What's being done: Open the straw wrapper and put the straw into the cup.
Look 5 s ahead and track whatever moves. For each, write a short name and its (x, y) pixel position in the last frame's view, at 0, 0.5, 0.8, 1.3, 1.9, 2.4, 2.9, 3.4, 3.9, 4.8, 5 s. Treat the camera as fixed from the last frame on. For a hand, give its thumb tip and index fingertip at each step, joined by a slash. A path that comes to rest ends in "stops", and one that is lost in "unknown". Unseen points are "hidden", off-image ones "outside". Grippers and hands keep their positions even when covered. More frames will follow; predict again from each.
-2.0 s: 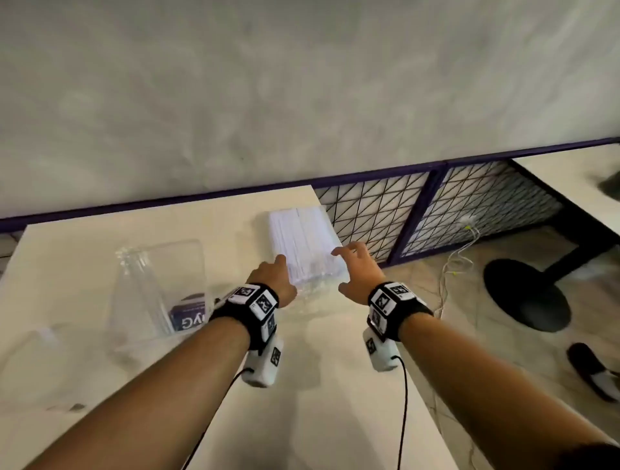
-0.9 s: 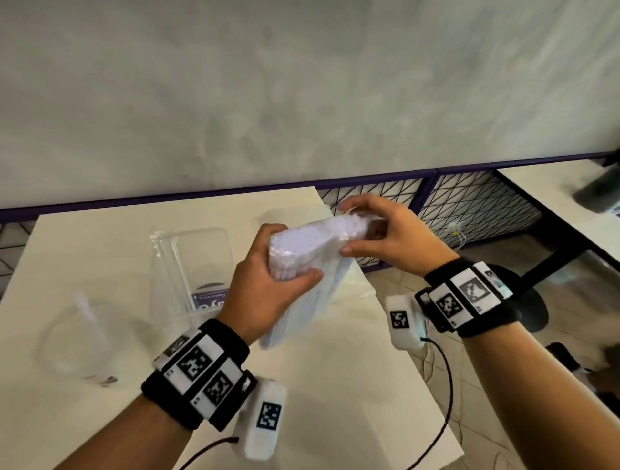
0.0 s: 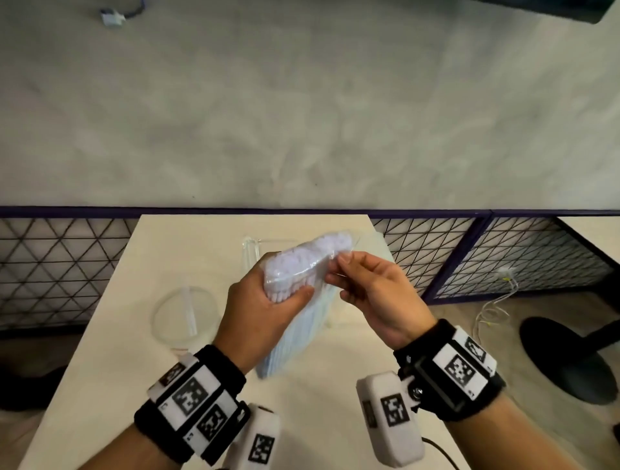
plastic pack of lilac straws: (301, 296) (298, 308) (296, 327) (307, 351) (304, 368) (308, 371) (299, 371) (298, 363) (298, 361) (290, 366) (286, 372)
left hand: (312, 287)/(300, 262) (308, 302)/(300, 278) (303, 322)/(297, 295) (305, 364)/(297, 315) (263, 329)/(275, 321) (268, 345)/(289, 329) (274, 346)/(288, 335) (293, 400)/(285, 338) (292, 391)/(283, 341) (305, 402)/(287, 344) (299, 399)/(278, 353)
right hand: (339, 259)/(335, 261) (338, 275)/(342, 280) (343, 270)/(341, 267) (334, 309)/(310, 303) (350, 330)/(315, 333) (350, 359)/(313, 329) (337, 362)/(311, 340) (332, 363)/(308, 339) (320, 390)/(306, 332) (310, 392)/(302, 354) (303, 397)/(297, 353)

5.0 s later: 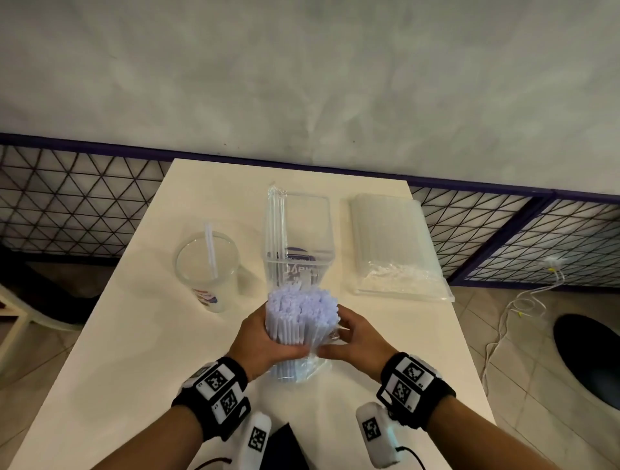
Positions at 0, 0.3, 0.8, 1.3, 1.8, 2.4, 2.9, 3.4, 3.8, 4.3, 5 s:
plastic pack of lilac straws: (300, 328) (270, 322) (175, 327) (164, 330) (145, 328) (146, 325) (148, 325) stops
bunch of lilac straws: hidden hidden hidden hidden (65, 320) (56, 311) (37, 308) (3, 301) outside outside (61, 234)
left hand: (310, 355)/(295, 308) (279, 347)/(259, 305) (188, 352)/(166, 314) (172, 353)/(158, 317) (156, 350)/(145, 316) stops
right hand: (315, 354)/(313, 311) (284, 350)/(281, 295) (205, 341)/(208, 298) (183, 333)/(184, 302) (167, 321)/(162, 304) (158, 310)/(180, 306) (163, 304)/(161, 290) (158, 290)/(161, 281) (161, 261)/(154, 264) (163, 218)/(167, 222) (194, 210)/(216, 210)

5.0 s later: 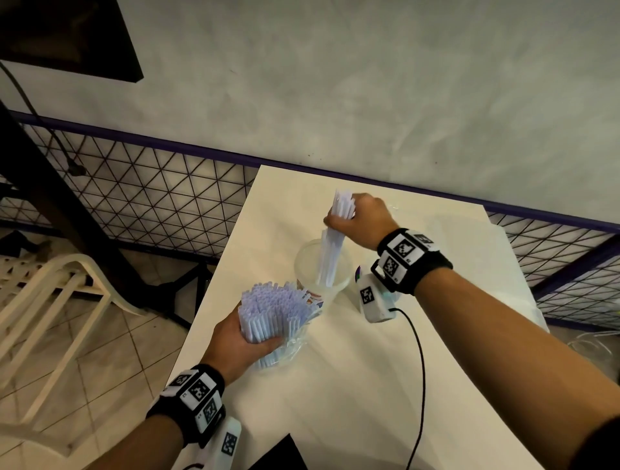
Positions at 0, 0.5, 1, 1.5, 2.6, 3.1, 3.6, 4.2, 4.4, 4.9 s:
bunch of lilac straws: (335, 238) (313, 250) stops
bunch of lilac straws: hidden hidden hidden (310, 302) (312, 286) (312, 283) (313, 276) (326, 240) (346, 211) (349, 209)
right hand: (326, 219)/(341, 220) (330, 215)/(329, 204) (301, 323)/(307, 294) (301, 310)/(299, 295) (304, 294)/(298, 285) (305, 290)/(290, 283) (300, 277)/(297, 272) (321, 218)/(319, 226) (350, 175)/(346, 189) (353, 169)/(361, 183)

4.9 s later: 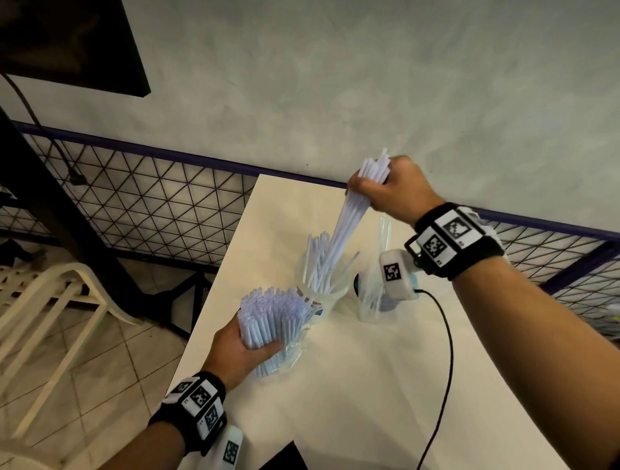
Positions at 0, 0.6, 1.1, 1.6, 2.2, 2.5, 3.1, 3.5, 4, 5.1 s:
bunch of lilac straws: (349, 218) (327, 263) hidden hidden hidden hidden hidden hidden hidden hidden
bunch of lilac straws: hidden hidden hidden hidden (306, 315) (309, 313) (308, 298) (311, 290) (329, 259) (351, 226)
right hand: (352, 179)/(360, 193) (346, 268)/(340, 228) (338, 242)/(331, 220) (304, 329)/(300, 295) (293, 324)/(293, 309) (295, 319)/(296, 306) (296, 297)/(301, 290) (305, 282)/(303, 283) (328, 235)/(329, 235) (357, 191)/(359, 191)

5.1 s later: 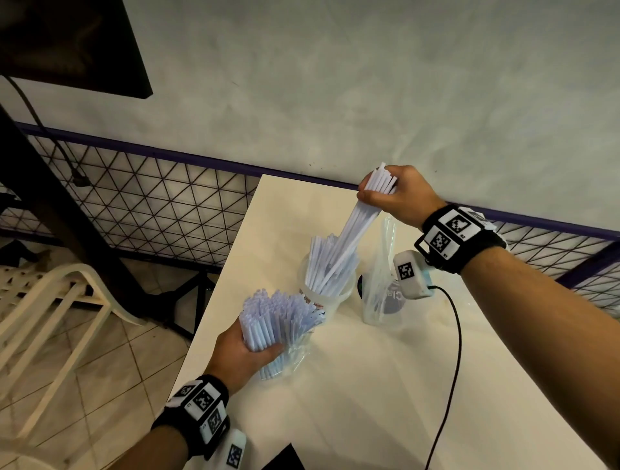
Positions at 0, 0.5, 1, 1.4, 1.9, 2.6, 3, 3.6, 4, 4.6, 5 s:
bunch of lilac straws: hidden hidden hidden hidden hidden (314, 319) (312, 316) (317, 304) (318, 294) (340, 256) (376, 201)
right hand: (361, 193)/(363, 192) (341, 219)/(342, 212) (325, 249)/(334, 210) (323, 254)/(317, 223) (309, 333)/(308, 285) (304, 326)/(309, 322) (298, 323)/(303, 319) (306, 307)/(310, 305) (310, 290)/(313, 300) (338, 230)/(333, 238) (381, 172)/(375, 184)

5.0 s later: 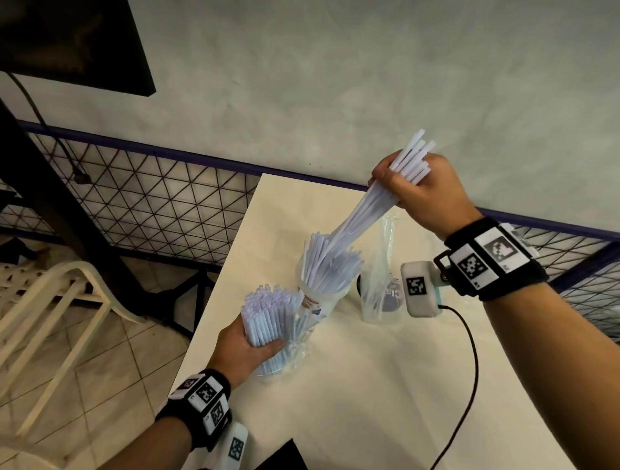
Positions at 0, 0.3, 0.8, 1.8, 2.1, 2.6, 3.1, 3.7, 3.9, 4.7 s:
bunch of lilac straws: (376, 199) (362, 222) (363, 220) (349, 246) hidden hidden hidden hidden hidden hidden
right hand: (381, 170)/(375, 182) (368, 197)/(363, 202) (373, 190)/(369, 198) (343, 236)/(350, 227) (338, 235)/(351, 206) (290, 266)/(302, 222) (324, 241)/(317, 240) (300, 274)/(300, 255) (304, 330)/(308, 298) (297, 320)/(303, 315)

